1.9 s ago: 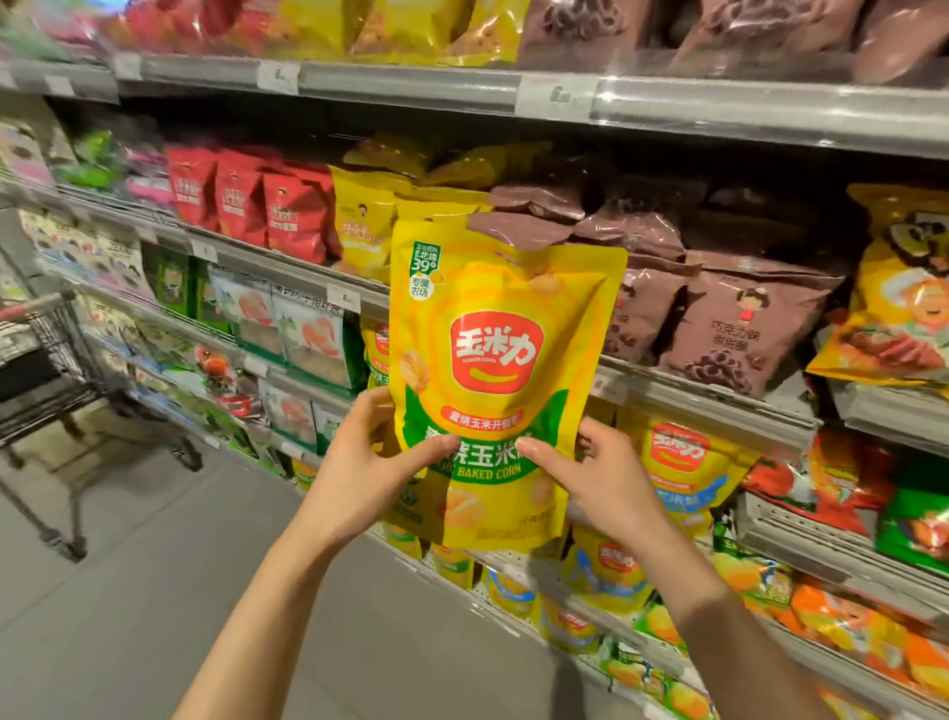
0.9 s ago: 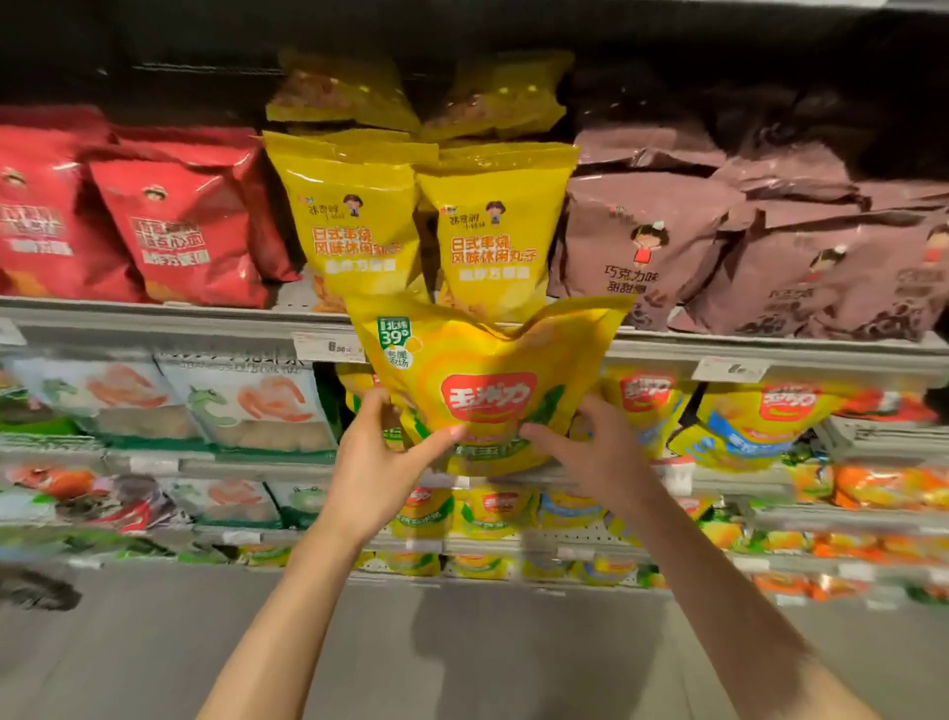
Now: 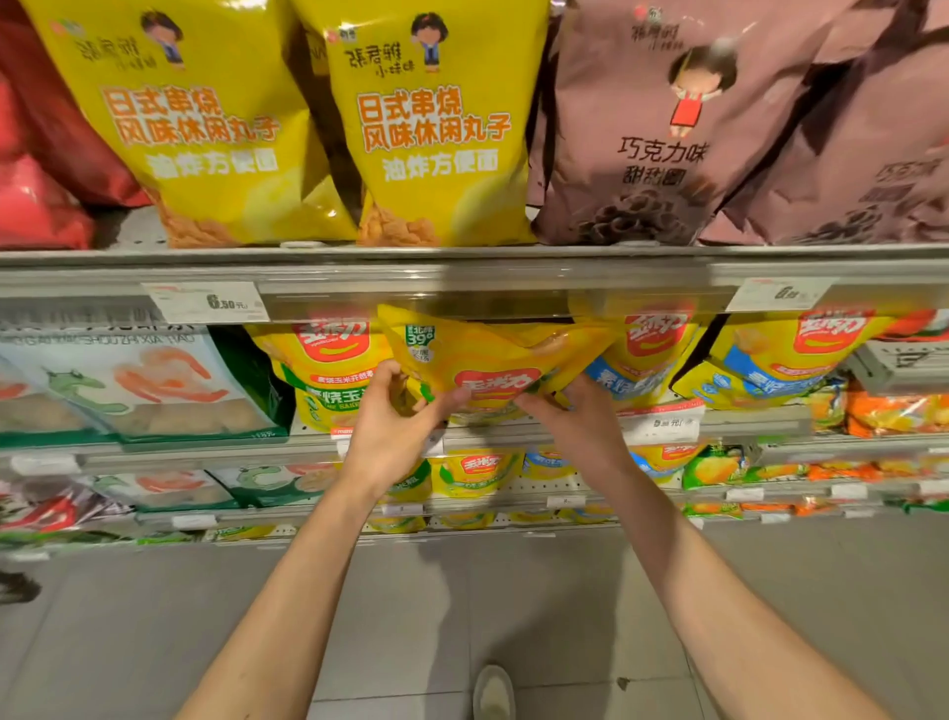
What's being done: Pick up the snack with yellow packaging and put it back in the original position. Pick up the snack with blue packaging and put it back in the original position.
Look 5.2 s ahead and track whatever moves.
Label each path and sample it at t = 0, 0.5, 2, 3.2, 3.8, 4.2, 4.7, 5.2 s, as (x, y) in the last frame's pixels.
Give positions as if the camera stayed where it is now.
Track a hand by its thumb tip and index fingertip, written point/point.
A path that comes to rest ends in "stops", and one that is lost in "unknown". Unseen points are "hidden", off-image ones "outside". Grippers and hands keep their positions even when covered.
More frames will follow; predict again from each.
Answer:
left hand: (467, 390)/(423, 392) (458, 365)/(439, 369) (407, 364)/(385, 343) (839, 460)/(861, 455) outside outside outside outside
right hand: (516, 394)/(523, 375) (529, 370)/(532, 352) (540, 373)/(544, 358) outside outside outside outside outside

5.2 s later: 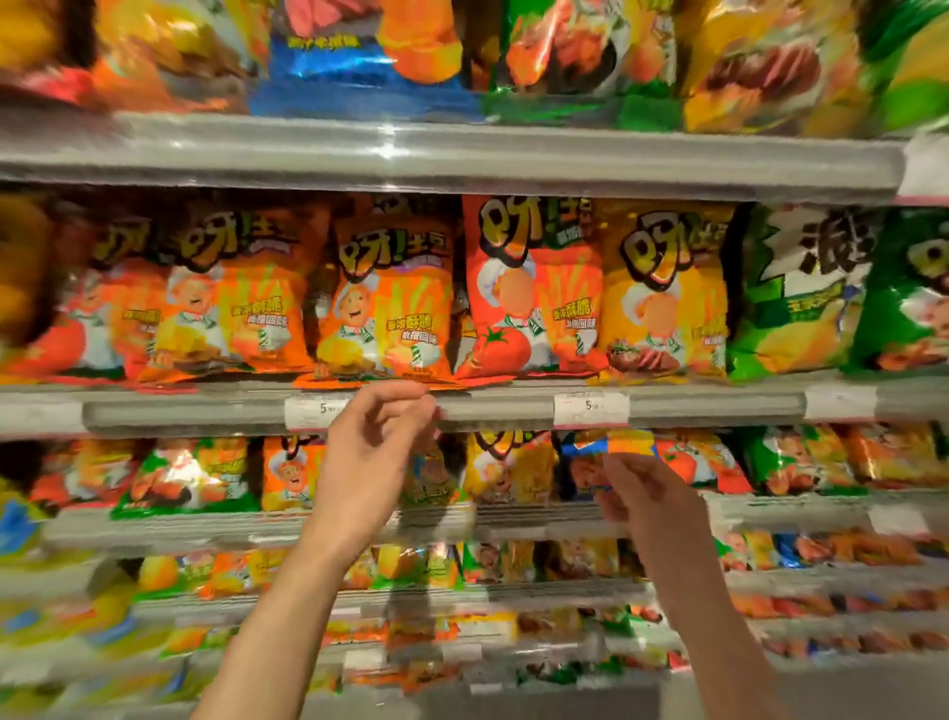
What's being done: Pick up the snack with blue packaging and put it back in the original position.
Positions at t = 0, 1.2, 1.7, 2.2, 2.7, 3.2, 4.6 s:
blue potato chip bag: (368, 52) (368, 52) outside outside outside (484, 63) outside
left hand: (423, 405)/(423, 398) outside outside outside outside (238, 117)/(225, 83) outside
right hand: (613, 464)/(604, 464) outside outside outside outside (513, 70)/(559, 7) outside

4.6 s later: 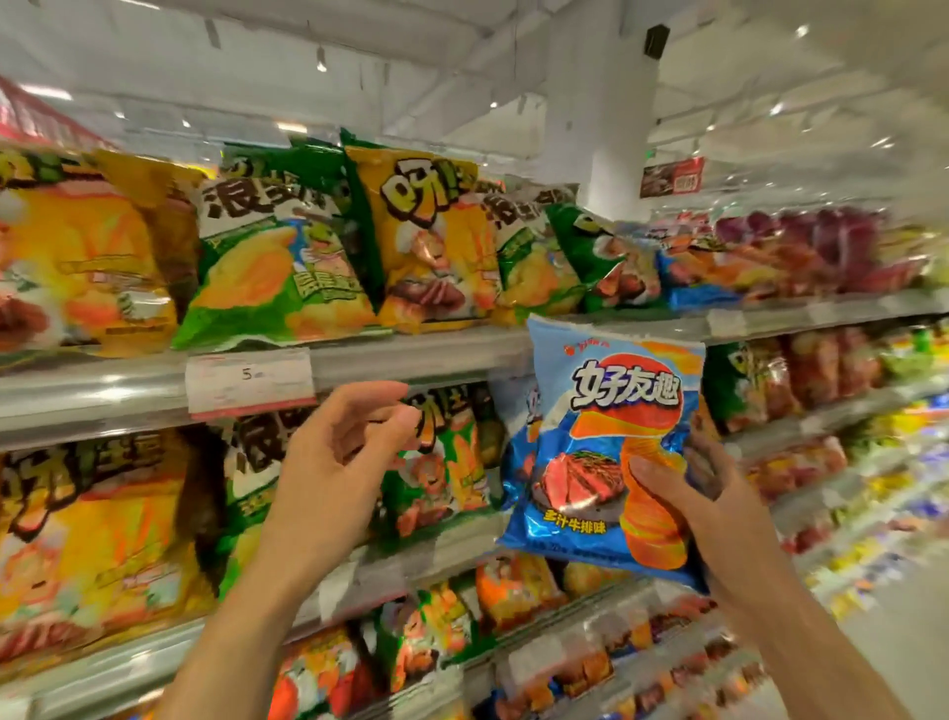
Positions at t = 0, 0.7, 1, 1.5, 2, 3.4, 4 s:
blue potato chip bag: (608, 448) (782, 395) (849, 381) (867, 349) (861, 320) (782, 244) (781, 248)
left hand: (407, 414)/(409, 398) (664, 371)/(650, 362) (735, 366)/(714, 356) (754, 344)/(735, 338) (751, 328)/(740, 320) (774, 245)/(727, 237) (761, 249)/(730, 242)
right hand: (654, 478)/(658, 415) (816, 410)/(812, 379) (894, 392)/(852, 367) (912, 359)/(855, 333) (908, 325)/(849, 301) (799, 228)/(774, 225) (752, 250)/(738, 268)

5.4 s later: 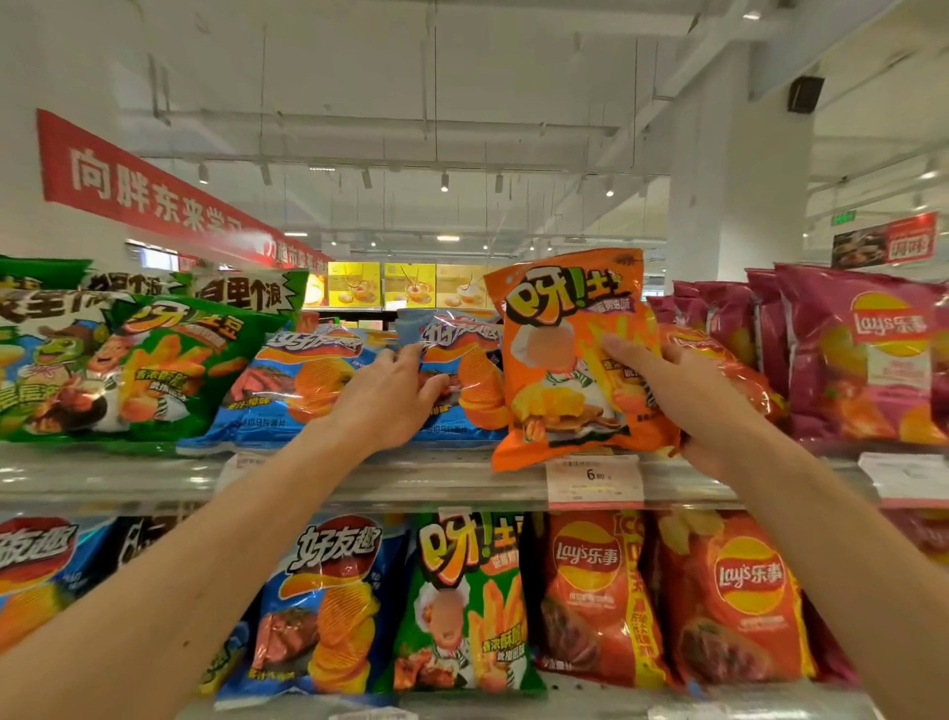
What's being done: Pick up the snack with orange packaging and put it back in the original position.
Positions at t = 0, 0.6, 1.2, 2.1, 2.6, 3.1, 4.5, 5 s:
blue potato chip bag: (460, 379) (386, 395) (245, 426) hidden hidden hidden hidden hidden
orange potato stick bag: (581, 359) (471, 439) outside outside outside outside outside outside
left hand: (444, 373)/(419, 344) (215, 523)/(220, 498) outside unknown
right hand: (603, 333)/(605, 343) (513, 448)/(505, 428) outside outside outside outside outside outside

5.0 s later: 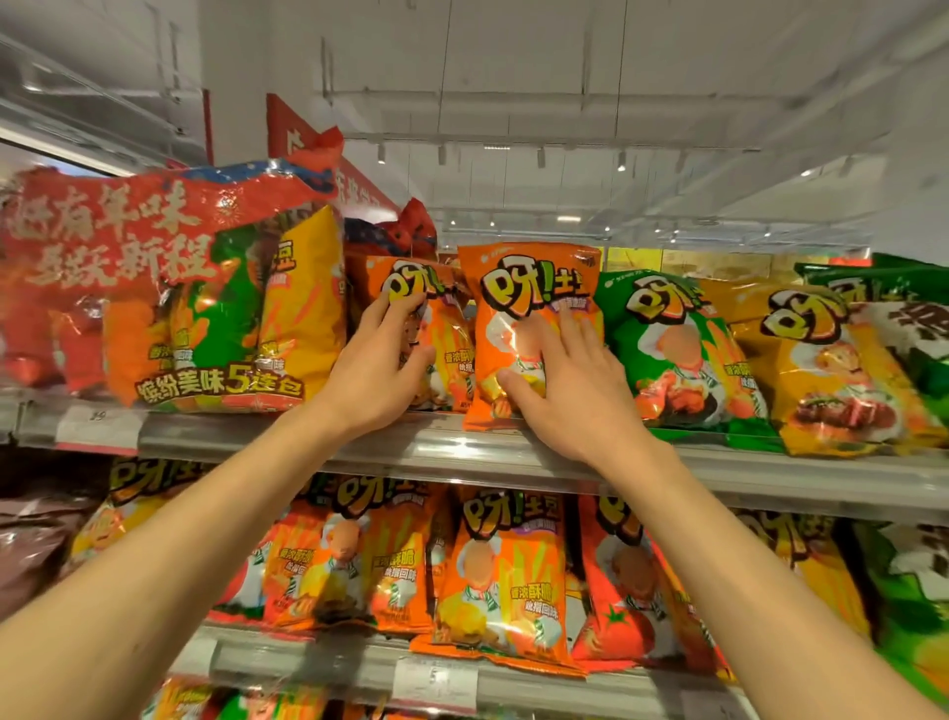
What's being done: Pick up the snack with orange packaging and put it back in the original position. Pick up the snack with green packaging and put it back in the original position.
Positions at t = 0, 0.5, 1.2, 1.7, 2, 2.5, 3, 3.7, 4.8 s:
green potato stick bag: (682, 356) (682, 356) (682, 356) (682, 356) (682, 356) (688, 356) (698, 345) (731, 319) outside
left hand: (430, 343)/(419, 289) (408, 350)/(393, 318) (456, 618)/(450, 596) (710, 543)/(710, 526) (743, 419)/(704, 401) (731, 342)/(654, 370) (734, 328)/(674, 342) (756, 305)/(669, 293) outside
right hand: (502, 367)/(539, 310) (543, 374)/(563, 335) (804, 654)/(793, 651) outside outside (863, 389)/(831, 348) (874, 385)/(827, 347) (902, 361)/(883, 333) outside

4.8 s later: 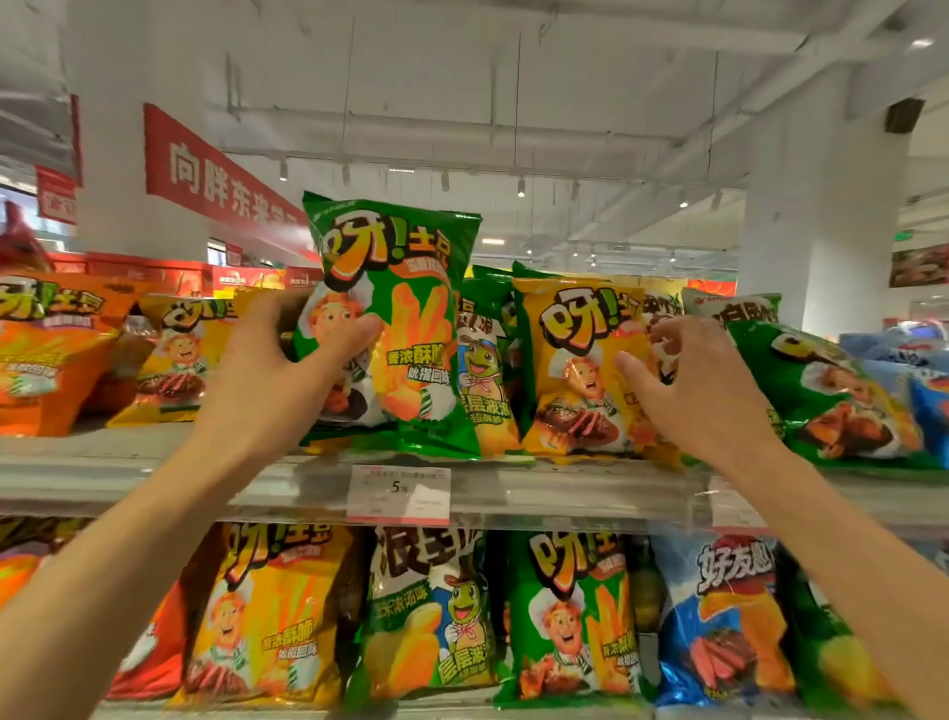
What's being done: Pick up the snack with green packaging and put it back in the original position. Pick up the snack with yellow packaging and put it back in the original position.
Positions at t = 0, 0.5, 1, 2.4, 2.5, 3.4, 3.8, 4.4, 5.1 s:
green potato stick bag: (389, 324) (425, 328) (473, 303) (586, 369) stops
yellow potato stick bag: (590, 367) (590, 365) (669, 345) (723, 355) (720, 352) (456, 309) (256, 289) (149, 351) (175, 362)
left hand: (365, 313)/(330, 290) (411, 308)/(363, 280) (467, 293)/(408, 247) (585, 349)/(560, 310) (579, 340)/(557, 311) (442, 304)/(408, 286) (213, 297)/(197, 272) (103, 338)/(77, 293) (144, 359)/(133, 312)
right hand: (614, 355)/(652, 333) (594, 352)/(612, 355) (699, 320)/(692, 335) (762, 334)/(747, 349) (761, 332)/(747, 347) (500, 283)/(507, 277) (339, 331)/(358, 302) (226, 394)/(282, 332) (239, 395)/(290, 336)

